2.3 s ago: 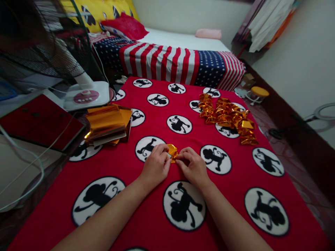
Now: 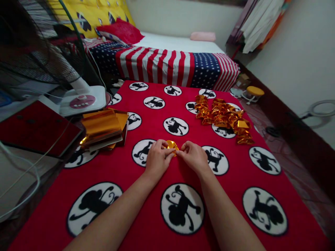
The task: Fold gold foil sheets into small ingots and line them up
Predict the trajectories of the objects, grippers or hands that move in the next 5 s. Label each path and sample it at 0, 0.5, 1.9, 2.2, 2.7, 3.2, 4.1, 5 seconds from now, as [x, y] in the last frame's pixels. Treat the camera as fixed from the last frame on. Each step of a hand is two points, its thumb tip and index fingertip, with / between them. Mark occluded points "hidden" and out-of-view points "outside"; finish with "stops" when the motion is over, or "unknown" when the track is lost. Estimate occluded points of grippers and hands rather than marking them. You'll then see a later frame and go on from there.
small folded gold foil sheet: [173, 146] [174, 148] [174, 148] [174, 148] [173, 147] [172, 147] [168, 148] [171, 159]
left hand: [174, 153]/[177, 149] [172, 153]/[176, 150] [173, 150]/[174, 150] [173, 150]/[174, 150] [173, 150]/[174, 149] [170, 150]/[175, 150] [163, 144]/[165, 143] [167, 159]/[170, 155]
right hand: [178, 151]/[183, 152] [181, 154]/[181, 153] [183, 153]/[183, 151] [181, 151]/[182, 149] [182, 154]/[177, 154] [176, 158]/[172, 153] [173, 156]/[173, 156] [174, 149]/[170, 152]

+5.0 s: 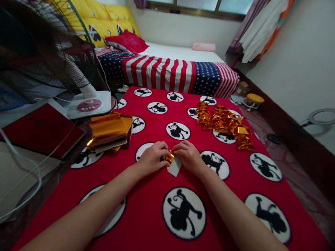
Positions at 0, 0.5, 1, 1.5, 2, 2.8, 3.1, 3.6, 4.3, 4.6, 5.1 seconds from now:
left hand: [169, 163]/[173, 158] [173, 166]/[177, 158] [171, 166]/[176, 162] [172, 175]/[173, 166] [171, 170]/[173, 166] [171, 170]/[174, 165] [171, 169]/[174, 165] [172, 169]/[174, 165] [170, 168]/[174, 165] stops
right hand: [176, 153]/[172, 156] [188, 159]/[178, 156] [185, 176]/[178, 168] [181, 178]/[177, 171] [179, 179]/[176, 172] [179, 173]/[176, 172] [178, 169]/[176, 169] [176, 165]/[177, 168] stops

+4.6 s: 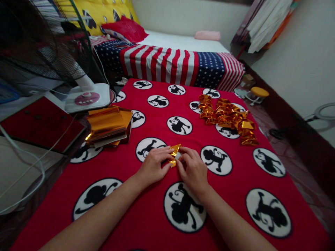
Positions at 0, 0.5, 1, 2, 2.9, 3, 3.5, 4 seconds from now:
right hand: [180, 160]/[179, 162] [180, 159]/[178, 161] [180, 159]/[178, 160] [180, 159]/[178, 161] [179, 160]/[178, 161] [179, 159]/[178, 162] [180, 159]/[180, 161] [183, 157]/[184, 156]

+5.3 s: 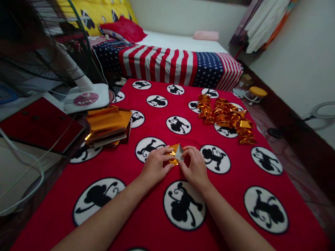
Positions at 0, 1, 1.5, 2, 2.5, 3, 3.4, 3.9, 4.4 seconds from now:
left hand: [172, 164]/[178, 159] [167, 156]/[170, 158] [166, 162]/[173, 157] [166, 156]/[170, 157] [168, 160]/[173, 158] [166, 158]/[171, 155] [167, 155]/[170, 154] [166, 151]/[166, 153] [166, 148]/[164, 151]
right hand: [181, 160]/[184, 158] [183, 152]/[181, 150] [183, 158]/[178, 154] [182, 152]/[179, 155] [183, 158]/[180, 158] [183, 158]/[179, 156] [182, 154]/[180, 155] [181, 151]/[181, 154] [180, 148]/[181, 154]

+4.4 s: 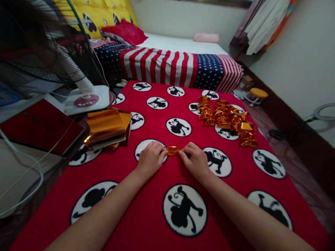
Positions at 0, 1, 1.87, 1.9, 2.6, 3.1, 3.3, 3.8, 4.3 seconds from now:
left hand: [166, 151]/[164, 154] [166, 151]/[163, 154] [166, 151]/[161, 154] [166, 151]/[161, 154] [166, 151]/[159, 153] [162, 154]/[161, 153] [159, 153]/[161, 154] [165, 155]/[162, 156] [165, 152]/[164, 150]

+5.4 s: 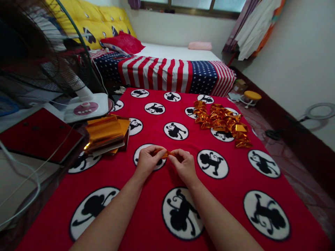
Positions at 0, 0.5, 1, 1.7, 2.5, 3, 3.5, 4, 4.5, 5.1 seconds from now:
small folded gold foil sheet: [164, 154] [164, 155] [164, 157] [167, 157] [169, 156] [170, 153] [170, 158] [168, 157] [168, 159] [170, 154]
left hand: [166, 150]/[166, 151] [167, 154]/[168, 151] [167, 154]/[168, 155] [169, 156]/[169, 154] [166, 152]/[167, 155] [160, 147]/[161, 147] [171, 153]/[171, 155] [167, 152]/[168, 157] [170, 153]/[169, 157] [165, 148]/[166, 152]
right hand: [170, 155]/[169, 156] [172, 154]/[171, 160] [169, 156]/[169, 157] [172, 154]/[172, 157] [175, 153]/[174, 157] [181, 149]/[181, 153] [174, 153]/[174, 158] [172, 154]/[171, 157] [172, 155]/[171, 158] [167, 156]/[170, 158]

